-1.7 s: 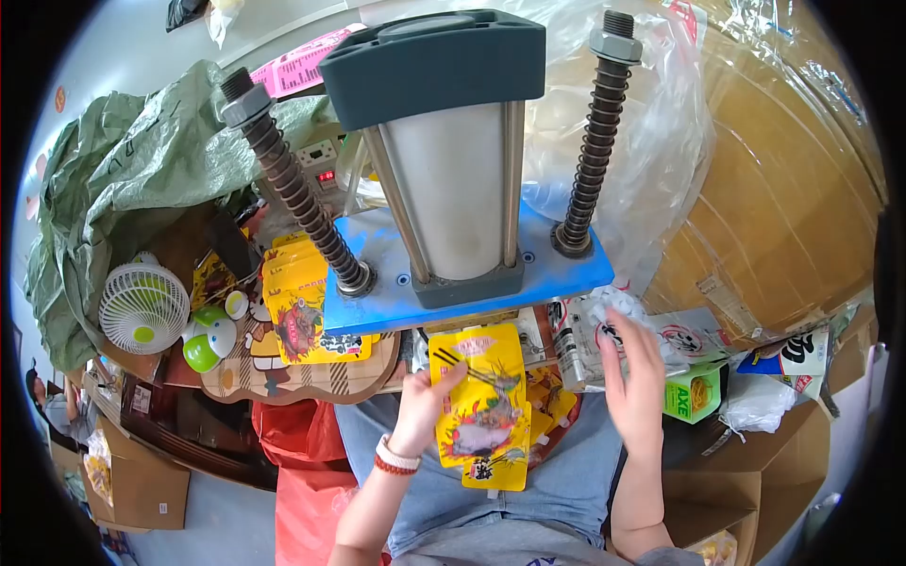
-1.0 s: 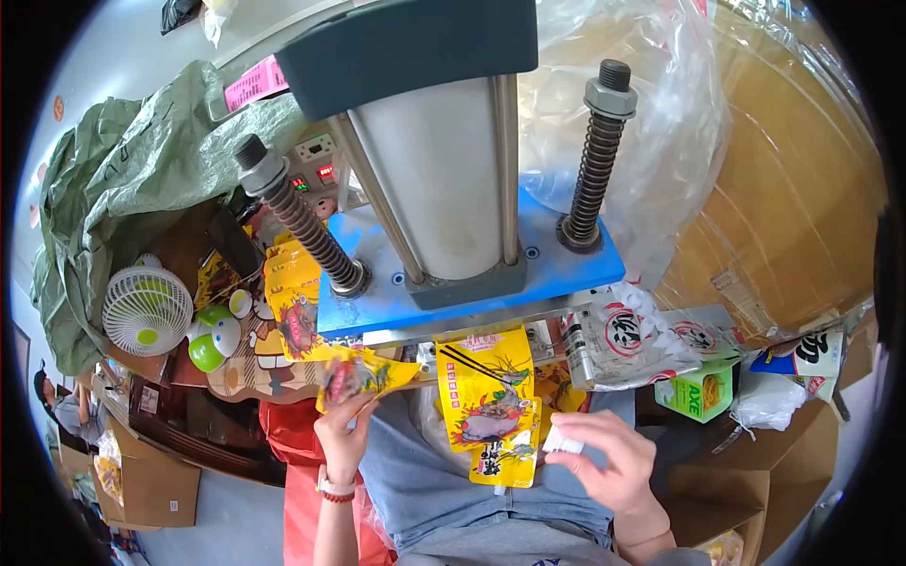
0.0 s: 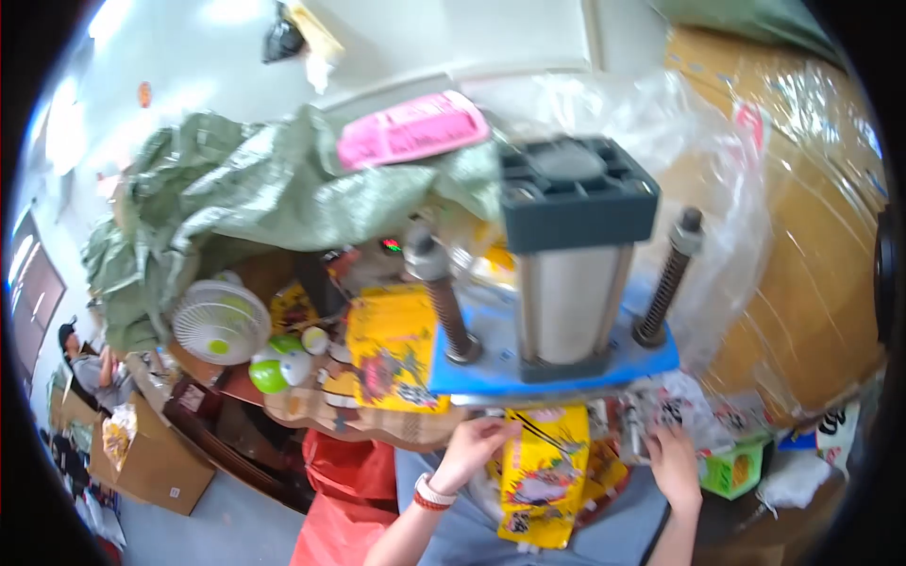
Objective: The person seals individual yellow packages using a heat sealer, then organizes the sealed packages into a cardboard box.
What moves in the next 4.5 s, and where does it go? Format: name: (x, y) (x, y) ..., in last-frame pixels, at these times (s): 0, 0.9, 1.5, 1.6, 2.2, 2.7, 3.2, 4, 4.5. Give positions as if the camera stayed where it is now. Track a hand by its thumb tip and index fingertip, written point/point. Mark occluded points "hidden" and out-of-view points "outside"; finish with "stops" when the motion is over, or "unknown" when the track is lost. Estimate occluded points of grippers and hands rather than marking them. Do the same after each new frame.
yellow printed pouch: (545, 461) (550, 480) hidden hidden hidden hidden hidden hidden hidden
yellow printed pouch: (395, 361) (534, 526) (554, 476) (557, 460) (556, 453) (556, 453) hidden hidden hidden
yellow printed pouch: hidden (405, 375) (405, 375) (405, 375) (434, 420) (536, 504) (545, 458) (559, 433) hidden
yellow printed pouch: hidden hidden hidden hidden hidden (400, 373) (400, 373) (486, 465) (541, 486)
white plastic spout: hidden (573, 527) (548, 410) hidden hidden hidden hidden hidden hidden
white plastic spout: hidden hidden hidden hidden (662, 456) (558, 542) hidden hidden hidden
left hand: (513, 428)/(513, 424) (524, 526)/(530, 512) (536, 457)/(539, 464) (537, 437)/(541, 439) (431, 452)/(433, 436) (513, 537)/(526, 522) (531, 425)/(533, 423) (474, 498)/(491, 488) (510, 519)/(539, 502)
right hand: (649, 446)/(652, 436) (569, 547)/(578, 536) (639, 461)/(664, 422) (669, 423)/(684, 406) (651, 465)/(658, 447) (538, 562)/(551, 524) (655, 411)/(655, 390) (542, 518)/(533, 501) (573, 537)/(565, 515)

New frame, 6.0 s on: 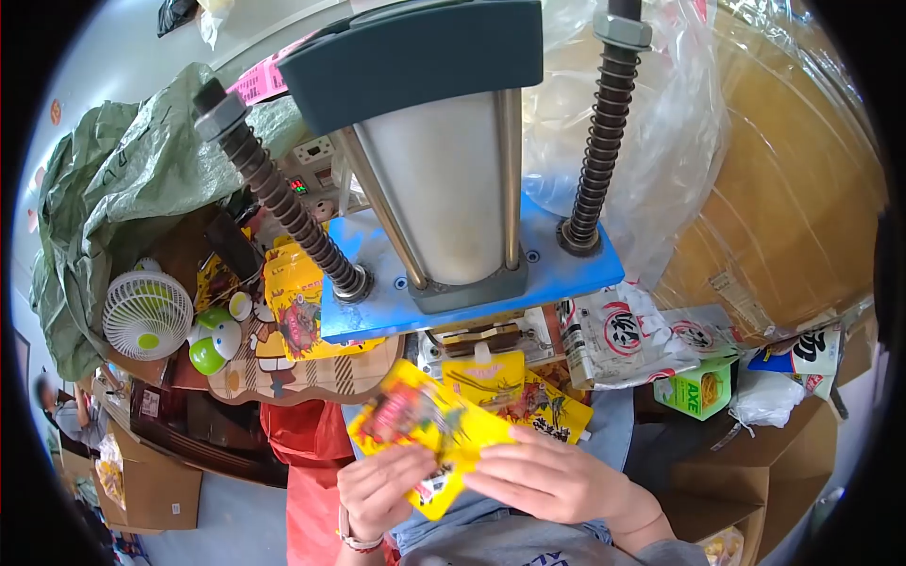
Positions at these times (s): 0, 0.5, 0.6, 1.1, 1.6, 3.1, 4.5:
yellow printed pouch: (428, 432) (484, 392) (487, 391) (485, 396) (485, 396) hidden hidden
yellow printed pouch: (309, 323) (309, 323) (309, 323) (366, 373) (450, 455) (494, 407) hidden
yellow printed pouch: hidden hidden hidden hidden (313, 321) (369, 377) (487, 388)
yellow printed pouch: hidden hidden hidden hidden hidden (312, 340) (362, 377)
left hand: (419, 469)/(427, 460) (461, 362)/(469, 363) (460, 361)/(467, 361) (372, 399)/(373, 380) (454, 473)/(460, 457) (377, 409)/(377, 395) (364, 404)/(371, 379)
right hand: (496, 486)/(470, 467) (595, 314)/(591, 290) (589, 316)/(585, 296) (601, 324)/(600, 309) (492, 498)/(483, 469) (516, 461)/(526, 444) (600, 343)/(596, 316)

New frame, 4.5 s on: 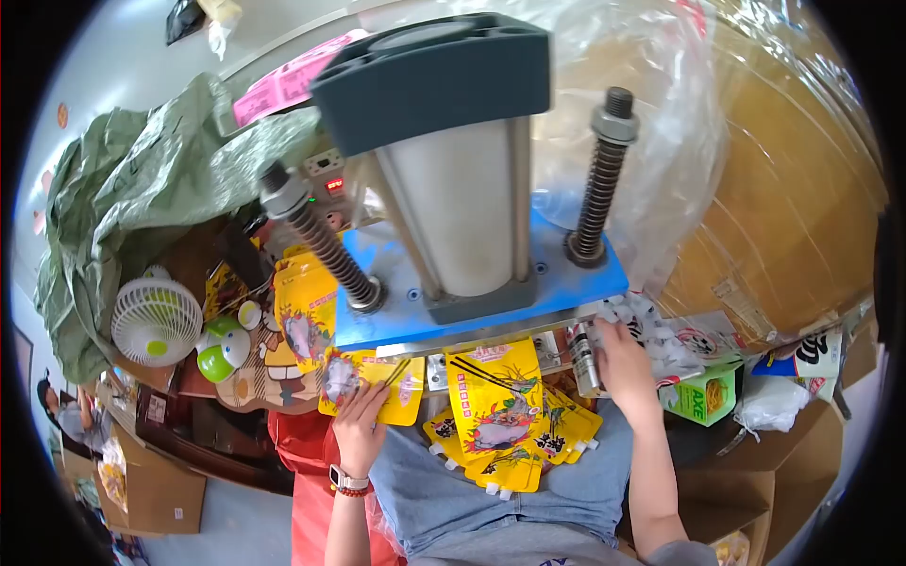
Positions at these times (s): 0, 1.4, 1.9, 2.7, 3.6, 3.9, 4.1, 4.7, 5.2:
yellow printed pouch: (311, 323) (439, 449) (490, 449) (500, 391) hidden hidden hidden hidden hidden
clear plastic bag of yellow pouches: (517, 441) (517, 441) (517, 441) (512, 442) (545, 458) (566, 480) (599, 486) (562, 462) (566, 448)
white plastic spout: hidden (535, 449) (511, 433) hidden hidden hidden hidden hidden hidden
left hand: (373, 413)/(381, 388) (431, 476)/(435, 456) (489, 463)/(488, 454) (446, 433)/(424, 437) (356, 448)/(364, 452) (374, 450)/(380, 451) (558, 506)/(558, 503) (557, 420)/(557, 420) (572, 438)/(567, 418)
right hand: (606, 351)/(601, 325) (523, 460)/(528, 436) (517, 476)/(523, 429) (590, 381)/(587, 368) (617, 436)/(628, 437) (638, 457)/(642, 464) (614, 493)/(613, 492) (550, 434)/(531, 429) (566, 420)/(552, 423)

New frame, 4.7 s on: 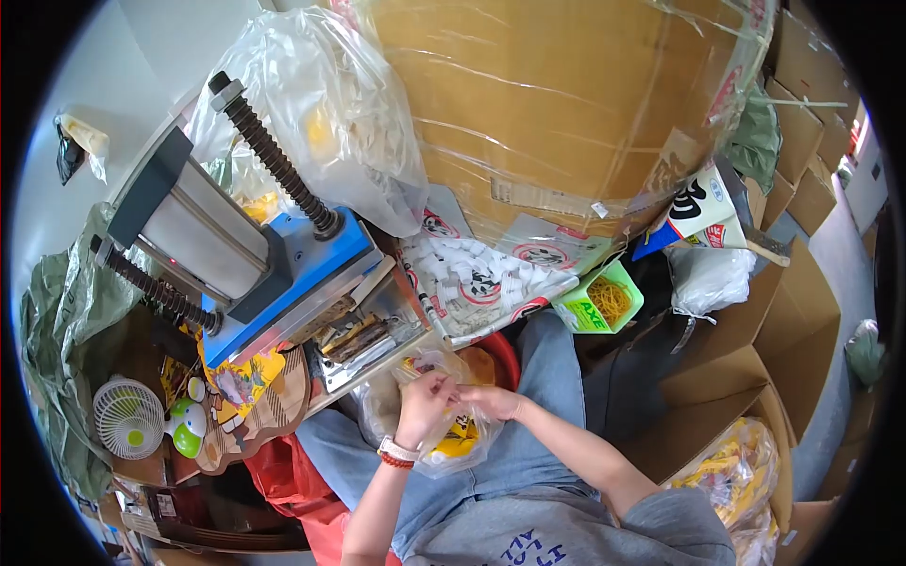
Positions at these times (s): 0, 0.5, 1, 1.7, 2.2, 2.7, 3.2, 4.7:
clear plastic bag of yellow pouches: (450, 417) (446, 406) (437, 412) (430, 413) (432, 415) (438, 416) (446, 409) (739, 446)
empty clear plastic bag: (377, 403) (377, 403) (377, 403) (377, 403) (377, 403) (377, 403) (370, 390) (413, 403)
left hand: (450, 381)/(453, 381) (465, 393)/(451, 376) (421, 375)/(429, 377) (425, 379)/(425, 367) (435, 368)/(443, 362) (429, 370)/(432, 370) (398, 384)/(391, 376) (359, 392)/(355, 389)
right hand: (455, 397)/(439, 399) (472, 379)/(461, 387) (445, 401)/(443, 394) (432, 362)/(434, 380) (442, 372)/(438, 366) (451, 402)/(456, 397) (441, 447)/(460, 447) (744, 438)/(747, 418)

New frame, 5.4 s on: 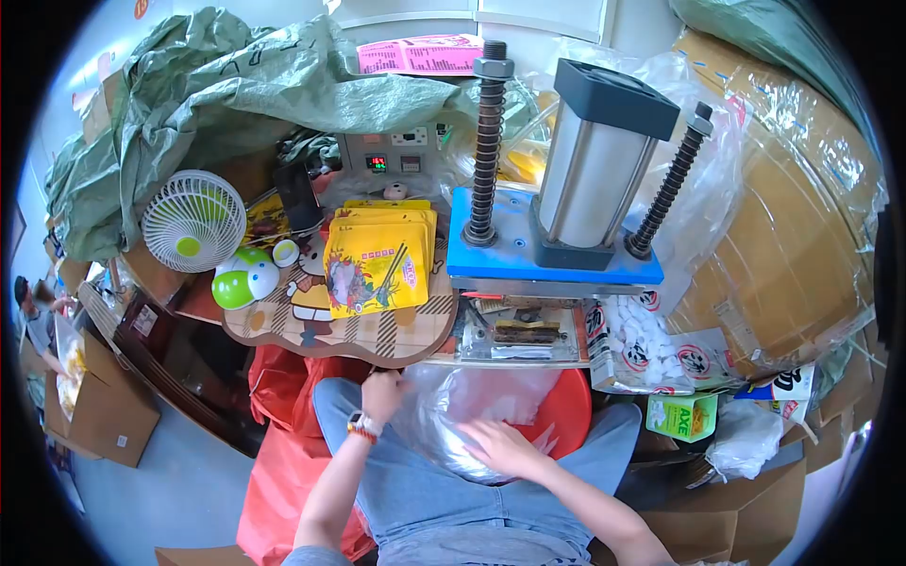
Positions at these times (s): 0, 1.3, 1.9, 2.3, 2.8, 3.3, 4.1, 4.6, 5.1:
empty clear plastic bag: (467, 417) (481, 430) (492, 420) (489, 428) (496, 428) (501, 421) (501, 421) (495, 412) (495, 421)
left hand: (408, 382)/(396, 384) (456, 371)/(445, 361) (446, 353)/(439, 336) (449, 375)/(443, 347) (418, 343)/(424, 332) unknown
right hand: (465, 449)/(460, 425) (449, 505)/(444, 484) (473, 478)/(484, 452) (571, 454)/(576, 448) (578, 397)/(586, 388) (553, 347)/(558, 333) (540, 368)/(549, 354) (532, 392)/(537, 379) (383, 282)/(435, 244)

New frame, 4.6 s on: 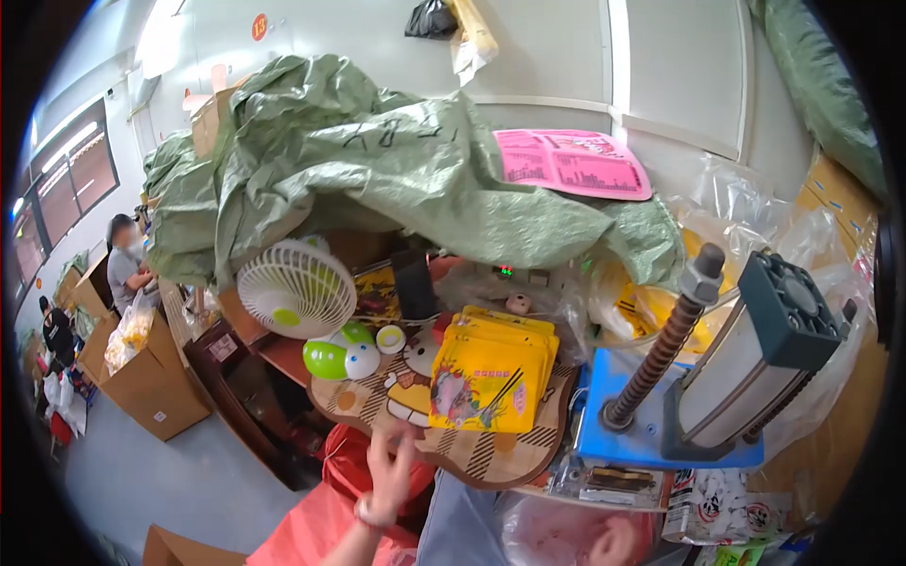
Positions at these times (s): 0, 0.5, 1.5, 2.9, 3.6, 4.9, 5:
yellow printed pouch: (484, 388) (485, 385) (472, 386) (501, 468) (625, 556) (726, 505) (726, 505)
stack of yellow pouches: (493, 371) (493, 372) (474, 374) (520, 404) stops
white plastic spout: hidden hidden hidden hidden (694, 563) (730, 480) (730, 480)
left hand: (415, 434)/(415, 428) (443, 319)/(441, 315) (461, 393)/(418, 359) (496, 496)/(510, 471) outside/(600, 565) outside outside
right hand: (605, 530)/(614, 519) (491, 402)/(552, 375) (488, 388)/(537, 363) (712, 508)/(721, 487) outside (732, 516)/(741, 502) (731, 513)/(741, 500)

